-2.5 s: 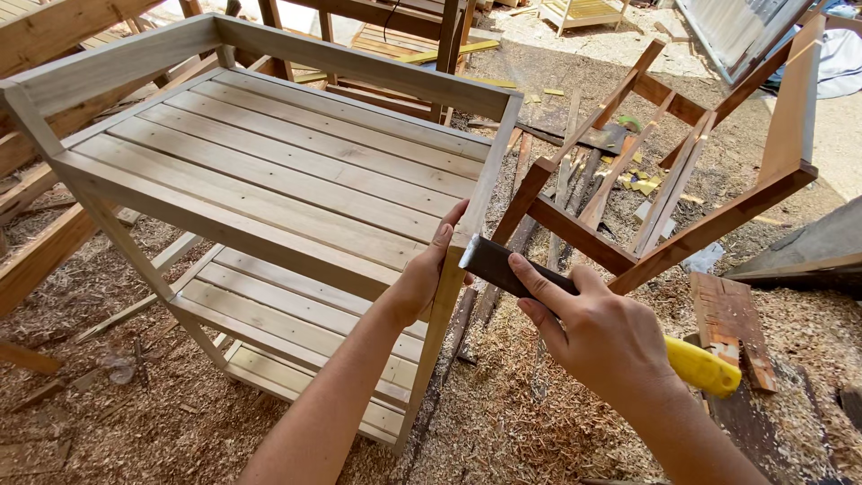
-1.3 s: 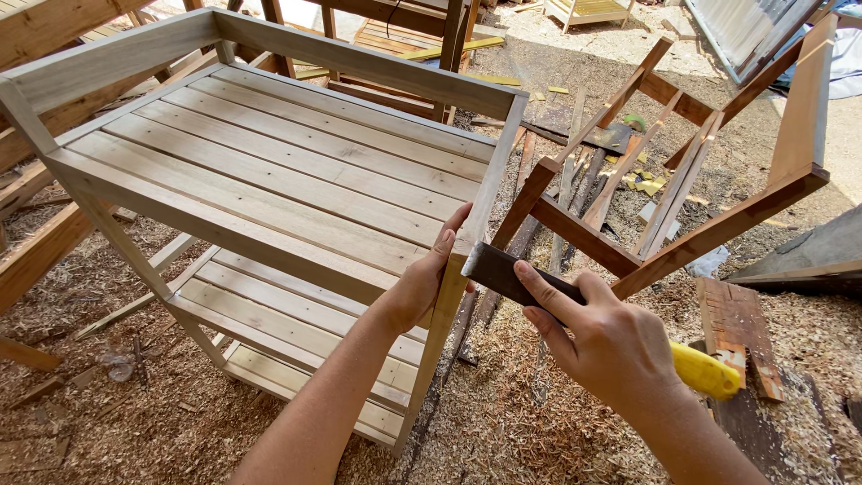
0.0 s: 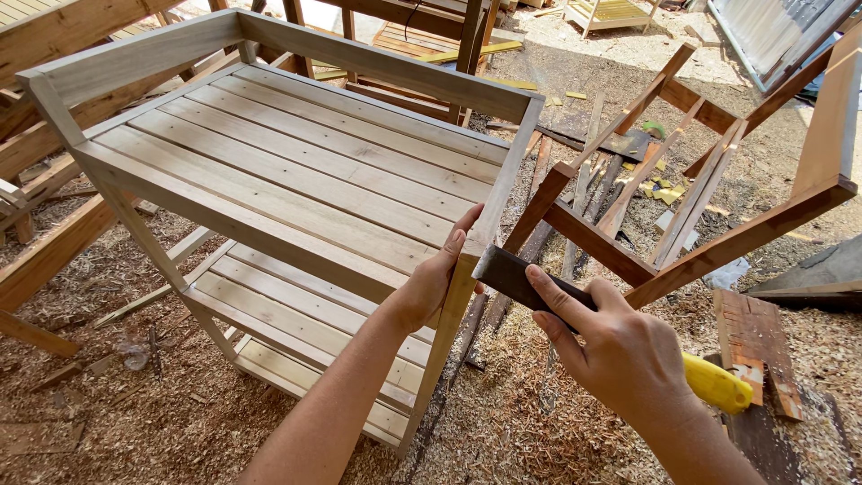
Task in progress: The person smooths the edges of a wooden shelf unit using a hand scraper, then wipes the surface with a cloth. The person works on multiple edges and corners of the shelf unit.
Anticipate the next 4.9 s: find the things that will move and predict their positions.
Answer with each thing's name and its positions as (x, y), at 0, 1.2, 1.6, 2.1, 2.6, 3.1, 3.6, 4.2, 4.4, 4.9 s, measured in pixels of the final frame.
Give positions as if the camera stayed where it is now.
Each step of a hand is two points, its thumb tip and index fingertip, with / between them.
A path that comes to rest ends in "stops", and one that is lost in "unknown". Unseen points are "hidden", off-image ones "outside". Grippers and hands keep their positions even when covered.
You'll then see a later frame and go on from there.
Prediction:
hand scraper with dark blade and yellow handle: (520, 279) (511, 276) (514, 276) (516, 278) (521, 277) (522, 279) (523, 277) (521, 278) (502, 271) (518, 271)
left hand: (461, 228)/(484, 205) (462, 231)/(484, 208) (465, 230)/(488, 208) (465, 232)/(487, 208) (468, 231)/(490, 207) (456, 226)/(490, 210) (430, 214)/(487, 212) (429, 210)/(492, 208) (428, 214)/(485, 211) (434, 210)/(494, 208)

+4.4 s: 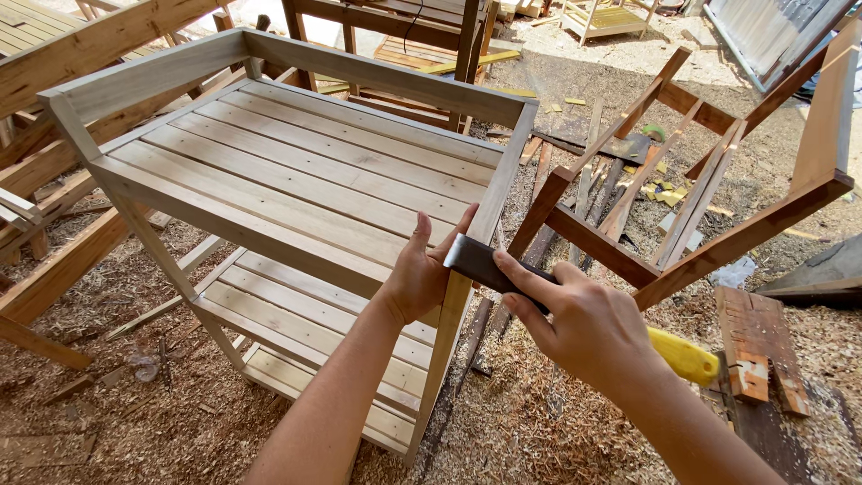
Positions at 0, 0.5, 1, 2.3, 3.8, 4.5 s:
hand scraper with dark blade and yellow handle: (489, 265) (504, 264) (505, 266) (514, 271) (490, 259) (529, 273)
right hand: (511, 301)/(504, 252) (527, 306)/(517, 257) (524, 306)/(516, 260) (528, 305)/(515, 253) (509, 293)/(499, 245) (548, 313)/(540, 261)

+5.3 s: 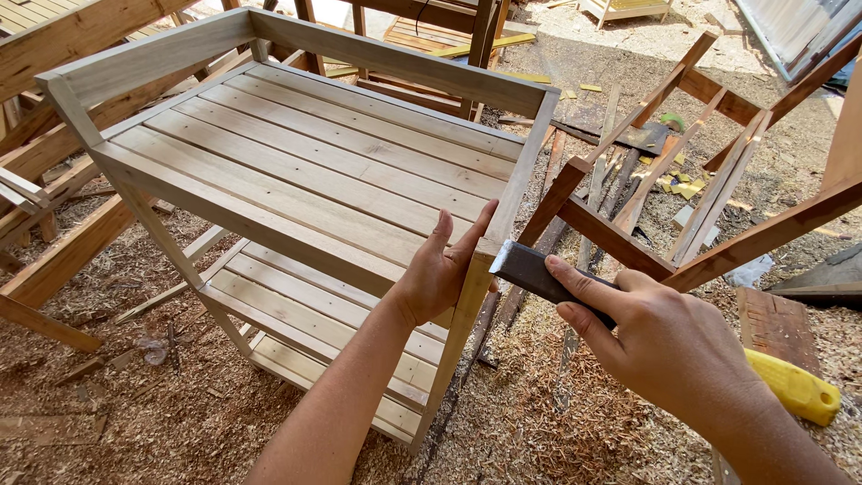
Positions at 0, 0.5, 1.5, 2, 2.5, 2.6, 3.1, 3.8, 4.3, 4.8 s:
hand scraper with dark blade and yellow handle: (539, 273) (539, 279) (529, 267) (503, 259) (503, 258) (495, 251) (526, 265) (408, 295) (415, 302) (421, 304)
left hand: (443, 211)/(497, 206) (440, 210)/(497, 205) (443, 209)/(497, 203) (438, 207)/(498, 203) (438, 208)/(497, 206) (439, 208)/(498, 207) (469, 271)/(518, 200) (494, 257)/(504, 266) (502, 265)/(509, 268) (508, 272)/(514, 273)
right hand: (564, 315)/(557, 266) (560, 319)/(551, 263) (548, 308)/(538, 253) (524, 298)/(510, 241) (522, 301)/(516, 249) (519, 283)/(514, 234) (510, 297)/(563, 279) (355, 304)/(429, 308) (365, 310)/(428, 319) (369, 312)/(433, 316)

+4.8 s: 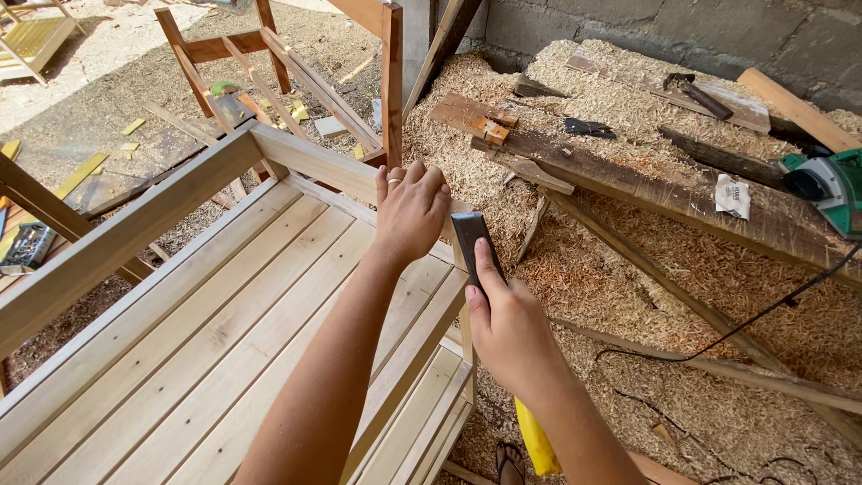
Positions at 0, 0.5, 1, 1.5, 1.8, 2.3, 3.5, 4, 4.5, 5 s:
hand scraper with dark blade and yellow handle: (471, 245) (477, 242) (478, 238) (480, 239) (479, 231) (521, 235) (484, 251) (486, 252) (482, 259) (483, 251)
left hand: (444, 187)/(439, 187) (448, 186)/(442, 187) (448, 187)/(443, 189) (450, 186)/(443, 189) (449, 186)/(443, 188) (475, 203)/(443, 198) (461, 188)/(452, 193) stops
right hand: (466, 292)/(479, 240) (475, 291)/(491, 242) (473, 286)/(487, 239) (477, 284)/(493, 237) (477, 282)/(490, 237) (514, 266)/(529, 228) (477, 288)/(492, 241) (477, 282)/(493, 232) (476, 308)/(492, 257) (477, 292)/(492, 242)

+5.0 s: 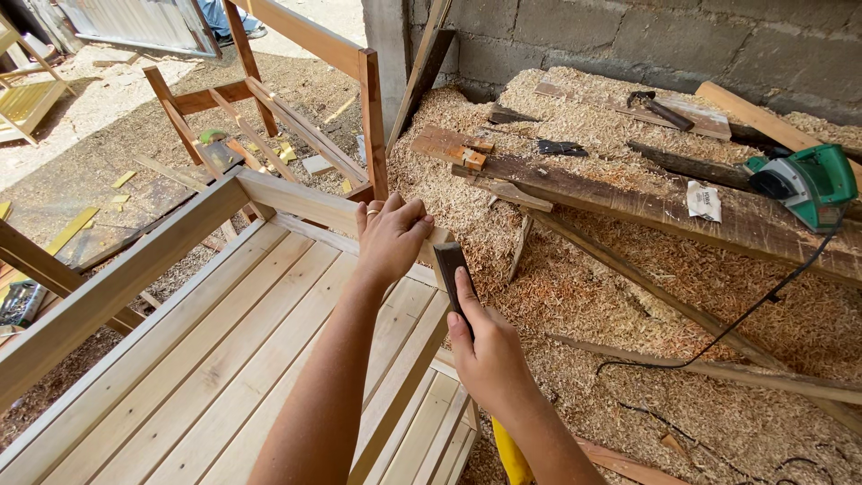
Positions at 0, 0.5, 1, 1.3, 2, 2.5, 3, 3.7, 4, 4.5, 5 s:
hand scraper with dark blade and yellow handle: (451, 275) (452, 270) (449, 272) (473, 272) (455, 263) (466, 219) (442, 231) (436, 235) stops
left hand: (428, 217)/(422, 223) (430, 217)/(423, 222) (415, 215)/(418, 218) (438, 218)/(419, 222) (417, 203)/(415, 210) (436, 232)/(409, 211) (386, 211)/(388, 199) (381, 210)/(387, 203) stops
right hand: (448, 315)/(459, 266) (448, 312)/(461, 264) (446, 297)/(457, 248) (468, 294)/(477, 255) (462, 302)/(461, 256) (469, 243)/(473, 198) (469, 252)/(444, 218) (460, 257)/(438, 225) stops

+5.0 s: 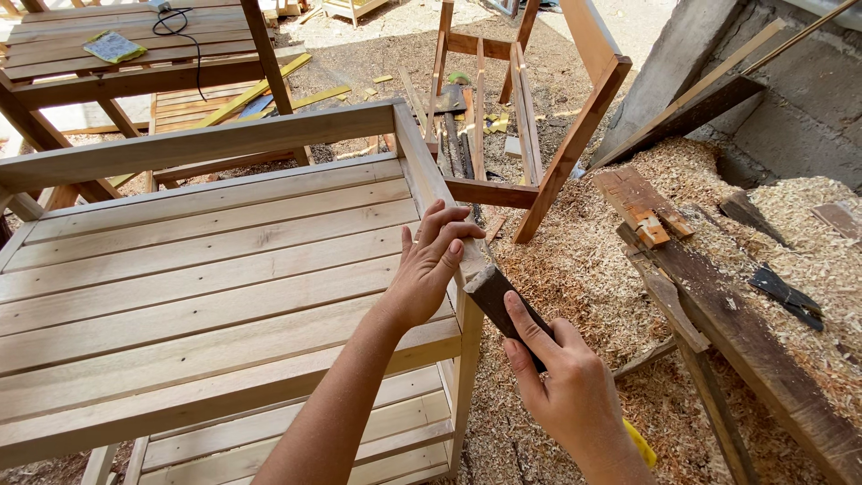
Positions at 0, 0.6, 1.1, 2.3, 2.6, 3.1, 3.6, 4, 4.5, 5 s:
hand scraper with dark blade and yellow handle: (498, 302) (536, 296) (498, 315) (489, 286) (501, 313) (497, 305) (509, 303) (508, 320) (500, 333) (521, 291)
left hand: (459, 239)/(481, 236) (485, 260)/(481, 231) (468, 252)/(482, 229) (460, 254)/(471, 210) (457, 250)/(470, 210) (448, 247)/(469, 208) (459, 236)/(481, 220) (476, 233)/(481, 233) (491, 241)/(490, 251) (491, 242)/(492, 250)
right hand: (509, 346)/(511, 292) (530, 333)/(548, 291) (499, 359)/(511, 305) (490, 327)/(505, 282) (506, 360)/(516, 310) (494, 341)/(510, 290) (509, 350)/(518, 287) (503, 372)/(521, 308) (481, 384)/(517, 322) (497, 326)/(541, 289)

